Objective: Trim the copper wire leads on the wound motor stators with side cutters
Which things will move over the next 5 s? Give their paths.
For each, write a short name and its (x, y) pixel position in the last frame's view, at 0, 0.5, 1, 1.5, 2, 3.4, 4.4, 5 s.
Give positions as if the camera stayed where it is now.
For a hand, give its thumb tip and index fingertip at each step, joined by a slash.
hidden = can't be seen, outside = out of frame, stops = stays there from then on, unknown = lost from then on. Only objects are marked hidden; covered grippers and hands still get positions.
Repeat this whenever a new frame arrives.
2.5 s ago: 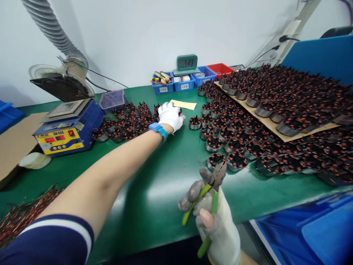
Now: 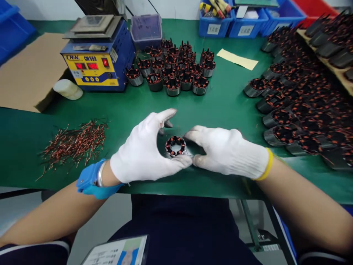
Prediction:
left hand: (187, 154)/(176, 110) (178, 157)/(182, 123) (183, 160)/(181, 127) (185, 164)/(178, 115) (185, 164)/(180, 116) (186, 155)/(177, 138) (186, 153)/(184, 138) (185, 153)/(183, 142)
right hand: (194, 153)/(190, 142) (189, 160)/(192, 151) (190, 156)/(194, 152) (204, 136)/(199, 135) (199, 135)/(204, 140) (199, 144)/(192, 120) (199, 142)/(204, 145) (190, 149)/(191, 148)

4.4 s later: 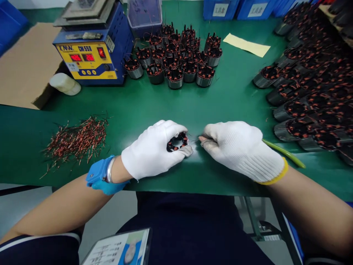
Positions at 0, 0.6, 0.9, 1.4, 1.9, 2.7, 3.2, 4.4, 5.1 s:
copper-wound motor stator: (177, 142) (180, 144) (179, 144) (181, 143) (182, 143) (183, 146) (183, 145) stops
left hand: (190, 151)/(187, 134) (189, 151)/(186, 139) (190, 155)/(187, 139) (191, 151)/(187, 138) (189, 145)/(188, 141) (187, 148)/(190, 145) (187, 148)/(191, 140) unknown
right hand: (204, 138)/(209, 142) (194, 146)/(195, 145) (202, 140)/(207, 148) (208, 147)/(214, 149) (199, 132)/(198, 134) (200, 137)/(198, 129) (187, 150)/(197, 154) (198, 141)/(205, 152) (197, 138)/(203, 147)

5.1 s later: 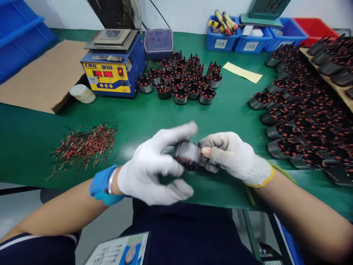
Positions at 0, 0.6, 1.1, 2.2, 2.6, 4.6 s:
green-handled side cutters: (274, 168) (274, 168) (274, 168) (235, 154) (180, 170) hidden
copper-wound motor stator: (187, 155) (180, 152) (180, 155) (173, 145) (171, 143) hidden
left hand: (185, 178)/(178, 175) (184, 154)/(187, 141) (182, 160)/(183, 144) (178, 145)/(177, 148) (177, 141)/(176, 143) (183, 123)/(164, 100)
right hand: (200, 151)/(204, 159) (193, 149)/(197, 153) (205, 153)/(204, 152) (242, 162)/(245, 145) (195, 179)/(185, 163) unknown

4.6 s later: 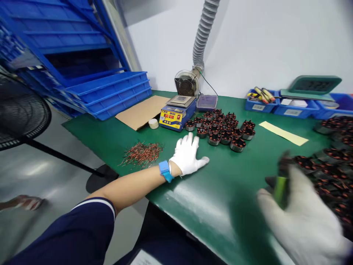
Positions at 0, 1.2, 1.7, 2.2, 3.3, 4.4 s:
copper-wound motor stator: (215, 138) (207, 193) (209, 190) (205, 186) (202, 186) (201, 185)
left hand: (212, 159)/(202, 139) (210, 208)/(217, 169) (205, 199)/(219, 167) (209, 199)/(212, 159) (203, 193)/(209, 151) (209, 193)/(212, 182)

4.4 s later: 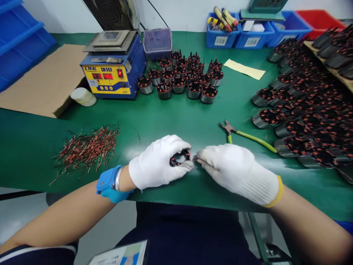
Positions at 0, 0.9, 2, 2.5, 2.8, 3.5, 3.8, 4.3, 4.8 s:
green-handled side cutters: (233, 133) (233, 133) (233, 133) (233, 133) (233, 133) (233, 133) (233, 133) (230, 137) (211, 143)
copper-wound motor stator: (180, 158) (186, 155) (184, 156) (186, 166) (185, 159) (178, 159) (178, 160) (170, 159) (172, 152)
left hand: (191, 164)/(191, 150) (188, 160)/(190, 155) (178, 137)/(184, 133) (179, 182)/(173, 176) unknown
right hand: (204, 161)/(206, 164) (198, 156)/(199, 156) (198, 156)/(203, 167) (201, 157)/(209, 170) (198, 159)/(207, 173) (195, 157)/(196, 155) (204, 157)/(202, 157) (230, 161)/(243, 132) (225, 159)/(224, 131)

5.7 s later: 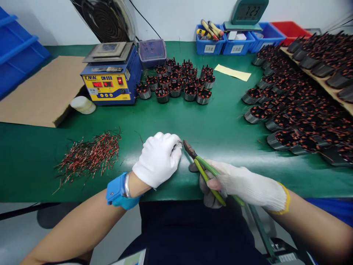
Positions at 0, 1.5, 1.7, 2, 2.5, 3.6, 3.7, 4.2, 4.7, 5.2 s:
green-handled side cutters: hidden (255, 107) (224, 131) (227, 131) (224, 134) (227, 129) stops
copper-wound motor stator: (176, 147) hidden (241, 105) stops
copper-wound motor stator: (204, 96) (204, 96) (204, 96) (204, 95) (193, 158) (193, 156) stops
left hand: (179, 145)/(177, 146) (202, 142)/(188, 116) (192, 117)/(181, 95) (215, 100)/(207, 97) (191, 163)/(195, 152) (200, 163)/(194, 136) (200, 163)/(195, 135) (198, 168)/(193, 122) (190, 165)/(192, 118) (192, 165)/(194, 119)

